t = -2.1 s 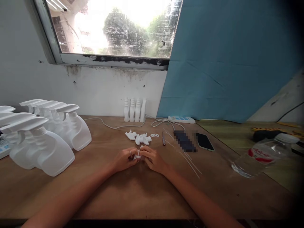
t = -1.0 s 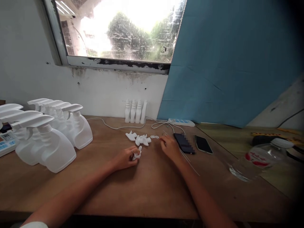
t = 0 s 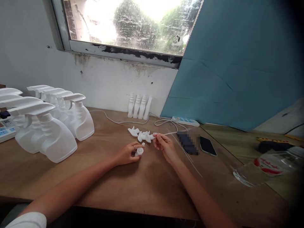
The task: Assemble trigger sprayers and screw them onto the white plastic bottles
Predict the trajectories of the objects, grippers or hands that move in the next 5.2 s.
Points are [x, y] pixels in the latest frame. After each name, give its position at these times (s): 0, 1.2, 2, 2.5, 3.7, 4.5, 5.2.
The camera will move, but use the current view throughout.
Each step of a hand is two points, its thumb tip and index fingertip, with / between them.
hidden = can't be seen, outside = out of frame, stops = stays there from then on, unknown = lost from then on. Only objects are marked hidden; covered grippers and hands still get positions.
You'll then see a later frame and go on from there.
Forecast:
white trigger sprayer head: [139, 151] [138, 151] [152, 142] [170, 136] [181, 134] [189, 127] [153, 113]
thin plastic dip tube: [167, 134] [158, 132] [133, 137] [159, 118] [156, 127] [161, 127] hidden
white plastic spray bottle: [131, 106] [131, 106] [131, 106] hidden [121, 129] [125, 131] [138, 143]
left hand: [140, 156]/[145, 148] [140, 156]/[143, 152] [149, 148]/[152, 137] unknown
right hand: [158, 136]/[154, 137] [139, 145]/[141, 152] [155, 145]/[152, 141] [170, 137]/[170, 135] [178, 136]/[180, 132] [185, 130]/[189, 127] [152, 118]/[153, 112]

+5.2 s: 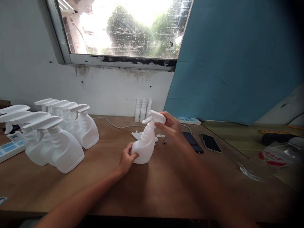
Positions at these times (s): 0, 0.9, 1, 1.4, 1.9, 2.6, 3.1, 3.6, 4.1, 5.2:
white trigger sprayer head: [156, 117] [151, 121] [151, 122] [149, 122] [150, 122] [149, 123] [149, 124] [148, 123] [144, 123] [85, 112]
white plastic spray bottle: [143, 147] [145, 150] [145, 151] [145, 152] [146, 151] [145, 154] [145, 154] [145, 155] [142, 154] [92, 139]
left hand: [137, 155]/[139, 146] [152, 117]/[149, 108] [155, 115]/[155, 113] [153, 117]/[152, 120] [153, 117]/[150, 121] [152, 118]/[149, 122] [152, 118]/[150, 122] [156, 123]/[149, 115] [149, 121]/[144, 116] [109, 151]/[111, 149]
right hand: [156, 123]/[156, 117] [150, 127]/[147, 130] [153, 127]/[148, 130] [152, 129]/[148, 130] [149, 130]/[147, 129] [149, 131]/[147, 129] [150, 131]/[146, 129] [146, 133]/[145, 125] [143, 135]/[142, 127] [89, 124]/[90, 121]

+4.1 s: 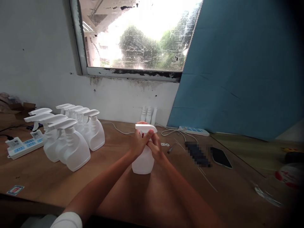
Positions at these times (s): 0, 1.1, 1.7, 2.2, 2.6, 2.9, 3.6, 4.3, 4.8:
white trigger sprayer head: [146, 129] [95, 116] stops
white plastic spray bottle: [143, 160] [99, 141] stops
white trigger sprayer head: hidden [140, 142] [140, 142] [141, 143] [137, 149] [143, 155] [144, 157] stops
small white ring gasket: hidden [162, 144] [162, 144] hidden hidden hidden [147, 153] hidden hidden
left hand: [150, 128]/[147, 123] [113, 155]/[115, 153] [135, 151]/[136, 146] [140, 145]/[141, 141] [138, 151]/[137, 146] [142, 157]/[141, 153] [143, 160]/[148, 156] [142, 160]/[147, 156] [143, 160]/[145, 156]
right hand: [145, 140]/[144, 133] [97, 127]/[98, 125] [167, 145]/[163, 141] [164, 146]/[161, 145] [162, 145]/[160, 145] [152, 152]/[148, 150] [152, 158]/[146, 156] [151, 158]/[144, 154] [178, 146]/[176, 144]

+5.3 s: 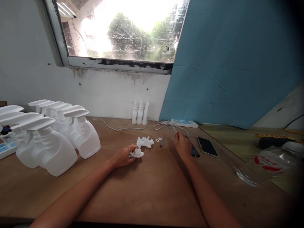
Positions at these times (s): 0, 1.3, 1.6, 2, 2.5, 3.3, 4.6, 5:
white trigger sprayer head: [137, 153] [146, 164] [144, 165] [145, 162] [145, 155] [146, 154] [200, 106] [178, 108]
thin plastic dip tube: [171, 137] [157, 130] [148, 131] [146, 137] [150, 130] [148, 129] [160, 120] [156, 124]
white plastic spray bottle: [134, 113] [134, 113] [134, 113] [134, 113] [134, 113] [138, 112] [122, 131] [127, 134]
left hand: [135, 158]/[138, 150] [142, 169]/[147, 162] [142, 169]/[146, 163] [143, 167]/[146, 157] [139, 145]/[140, 144] [138, 120]/[133, 115] [116, 139]/[117, 133] [118, 140]/[120, 134]
right hand: [176, 135]/[175, 135] [154, 141]/[156, 152] [149, 141]/[151, 152] [150, 144]/[147, 143] [152, 158]/[144, 152] [153, 158]/[145, 151] [199, 114]/[201, 110] [176, 114]/[175, 107]

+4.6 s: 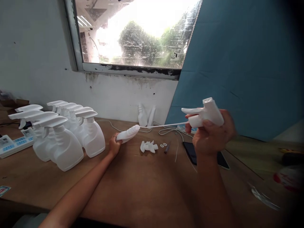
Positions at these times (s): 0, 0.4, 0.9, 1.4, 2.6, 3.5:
white trigger sprayer head: [205, 114] [182, 114] [151, 126] [146, 128] [145, 129] [145, 132]
thin plastic dip tube: [164, 125] [159, 129] hidden hidden hidden hidden
white plastic spray bottle: [127, 134] [131, 137] [142, 154] [142, 157] [142, 158] [140, 162]
left hand: [121, 141]/[122, 135] [123, 142]/[125, 137] [134, 159]/[137, 155] [135, 133]/[141, 123] [147, 128]/[147, 130] [146, 130]/[148, 132]
right hand: [204, 122]/[206, 118] [180, 120]/[180, 114] [151, 131]/[149, 131] [146, 134]/[144, 131] [143, 139]/[140, 140] [143, 141]/[140, 144]

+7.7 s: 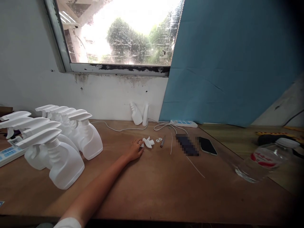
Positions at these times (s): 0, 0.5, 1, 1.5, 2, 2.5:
left hand: [143, 149]/[146, 143] [143, 149]/[146, 143] [141, 148]/[142, 143] [141, 150]/[139, 142] [141, 150]/[138, 141] [140, 150]/[139, 149]

